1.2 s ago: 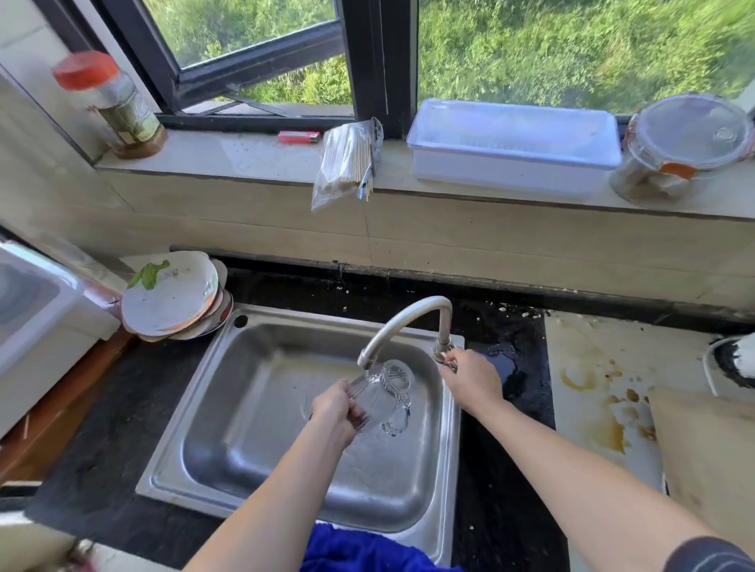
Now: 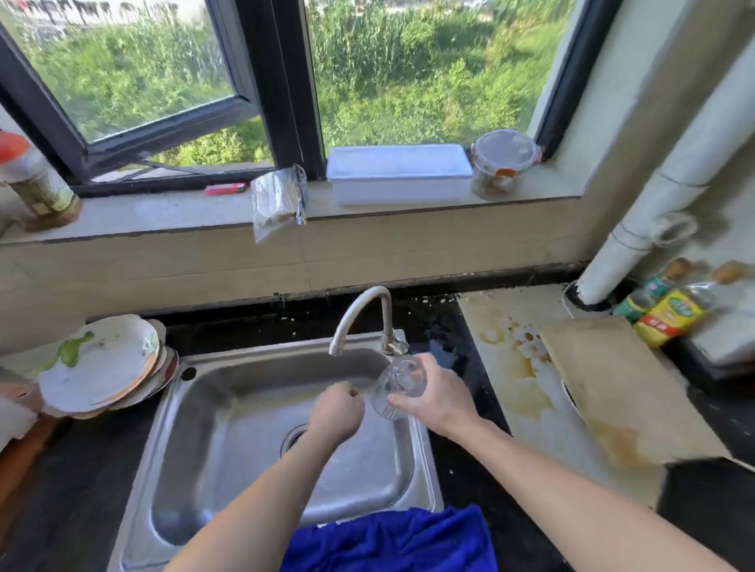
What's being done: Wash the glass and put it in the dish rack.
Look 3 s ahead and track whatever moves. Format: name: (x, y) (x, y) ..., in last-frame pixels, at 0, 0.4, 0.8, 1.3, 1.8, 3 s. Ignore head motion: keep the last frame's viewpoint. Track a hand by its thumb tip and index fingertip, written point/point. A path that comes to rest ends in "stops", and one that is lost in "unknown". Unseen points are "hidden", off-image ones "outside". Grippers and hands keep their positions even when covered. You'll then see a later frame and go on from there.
clear drinking glass: (399, 387) (616, 448) outside hidden hidden hidden
left hand: (351, 399)/(357, 405) (527, 416)/(520, 414) outside unknown
right hand: (386, 396)/(406, 365) (595, 450)/(638, 420) outside unknown

